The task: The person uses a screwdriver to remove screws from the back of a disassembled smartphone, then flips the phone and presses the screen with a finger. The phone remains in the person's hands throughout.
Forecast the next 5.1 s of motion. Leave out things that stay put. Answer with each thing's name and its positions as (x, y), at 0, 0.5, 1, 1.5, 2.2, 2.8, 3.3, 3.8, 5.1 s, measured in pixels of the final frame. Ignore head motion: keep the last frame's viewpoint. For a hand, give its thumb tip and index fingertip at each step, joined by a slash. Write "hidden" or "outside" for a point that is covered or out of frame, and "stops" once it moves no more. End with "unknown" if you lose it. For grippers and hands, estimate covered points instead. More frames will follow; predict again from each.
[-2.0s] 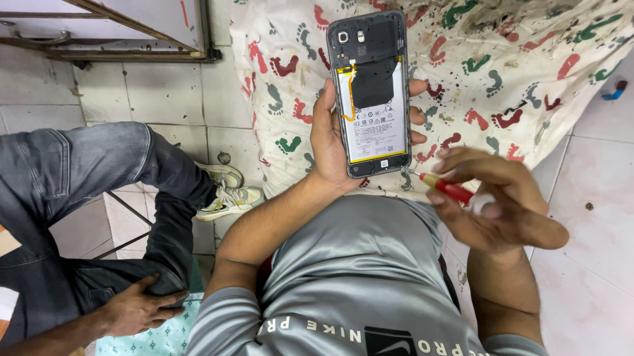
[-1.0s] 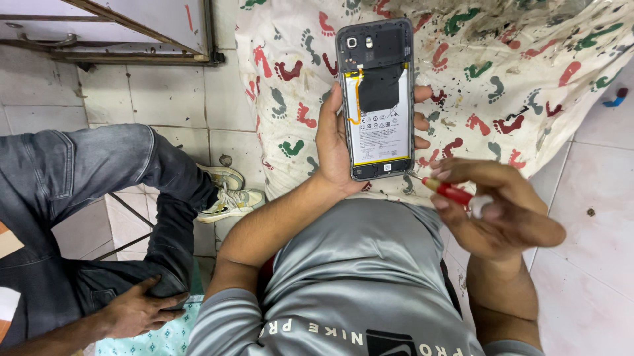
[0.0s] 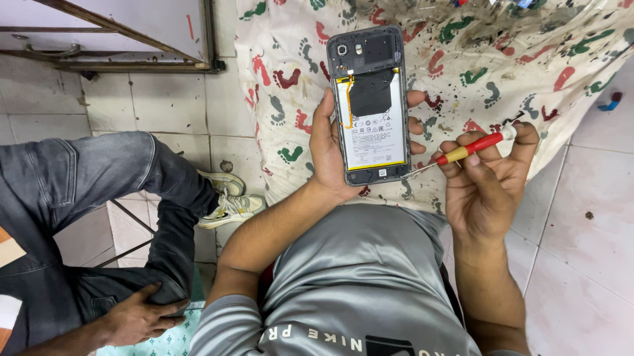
smartphone with back cover removed: (369, 106) (368, 105) (370, 105) (372, 105) (376, 109) (371, 113) (377, 115) (381, 114) (372, 102)
red and yellow screwdriver: (464, 151) (464, 154) (468, 184) (412, 214) (423, 211) (425, 212) (435, 213) (437, 212) (444, 162)
left hand: (324, 90)/(399, 85) (322, 90)/(398, 85) (326, 91)/(401, 86) (330, 95)/(402, 86) (333, 95)/(404, 87) (328, 96)/(399, 87) (333, 95)/(408, 90) (337, 95)/(409, 89) (327, 87)/(406, 83)
right hand: (470, 159)/(506, 131) (471, 161)/(514, 136) (470, 185)/(536, 185) (398, 225)/(440, 240) (410, 223)/(462, 232) (409, 223)/(461, 231) (413, 228)/(474, 233) (418, 220)/(479, 224) (456, 165)/(495, 148)

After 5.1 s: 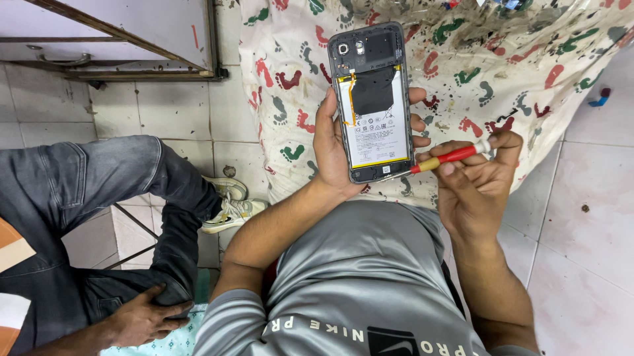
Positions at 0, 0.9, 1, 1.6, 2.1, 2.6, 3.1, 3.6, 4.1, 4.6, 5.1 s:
smartphone with back cover removed: (371, 102) (370, 102) (370, 102) (368, 103) (366, 109) (369, 111) (370, 113) (374, 111) (379, 128) (388, 137) (387, 142)
red and yellow screwdriver: (442, 159) (443, 158) (453, 154) (442, 155) (418, 142) (401, 144) (401, 144) (401, 144) hidden hidden hidden
left hand: (327, 89)/(403, 83) (325, 90)/(399, 84) (325, 90)/(401, 84) (323, 90)/(400, 85) (330, 100)/(396, 96) (368, 99)/(360, 81) (374, 98)/(357, 87) (383, 96)/(362, 80) (391, 136)/(353, 85) (398, 149)/(362, 98) (398, 152)/(360, 100)
right hand: (454, 162)/(491, 144) (452, 161)/(491, 139) (460, 158)/(498, 140) (453, 156)/(488, 132) (416, 156)/(421, 124) (391, 181)/(407, 153) (397, 170)/(400, 154) (398, 173)/(418, 158) (404, 182)/(420, 128) (414, 158)/(415, 96) (413, 166)/(416, 107)

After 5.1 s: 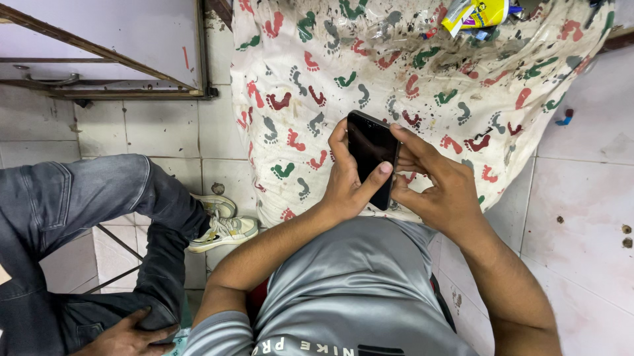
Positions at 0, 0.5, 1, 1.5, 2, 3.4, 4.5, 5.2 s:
smartphone with back cover removed: (373, 158) (372, 156) (375, 156) (378, 154) (382, 166) (375, 131) (385, 132) (383, 134)
left hand: (385, 168)/(347, 119) (384, 159)/(351, 117) (387, 166)/(355, 119) (394, 181)/(359, 120) (382, 197)/(382, 131) (394, 126)/(345, 77) (405, 143)/(372, 67) (406, 146)/(369, 70)
right hand: (399, 181)/(400, 125) (395, 175)/(394, 121) (387, 167)/(401, 125) (405, 167)/(400, 139) (406, 191)/(399, 133) (398, 191)/(406, 187) (390, 196)/(395, 153) (391, 196)/(395, 156)

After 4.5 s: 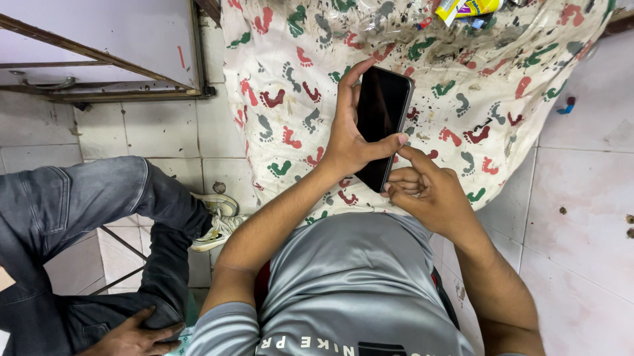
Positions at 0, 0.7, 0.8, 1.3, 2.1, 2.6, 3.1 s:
smartphone with back cover removed: (382, 127) (381, 128) (381, 128) (382, 133) (383, 122) (376, 116) (362, 116)
left hand: (403, 137)/(368, 61) (404, 140)/(365, 64) (404, 140)/(365, 65) (405, 144)/(366, 71) (406, 137)/(357, 79) (400, 126)/(348, 69) (391, 116)/(336, 61)
right hand: (390, 191)/(394, 147) (391, 191)/(394, 150) (392, 191)/(395, 151) (395, 194)/(397, 156) (386, 172)/(403, 138) (392, 171)/(394, 149) (383, 167)/(385, 148)

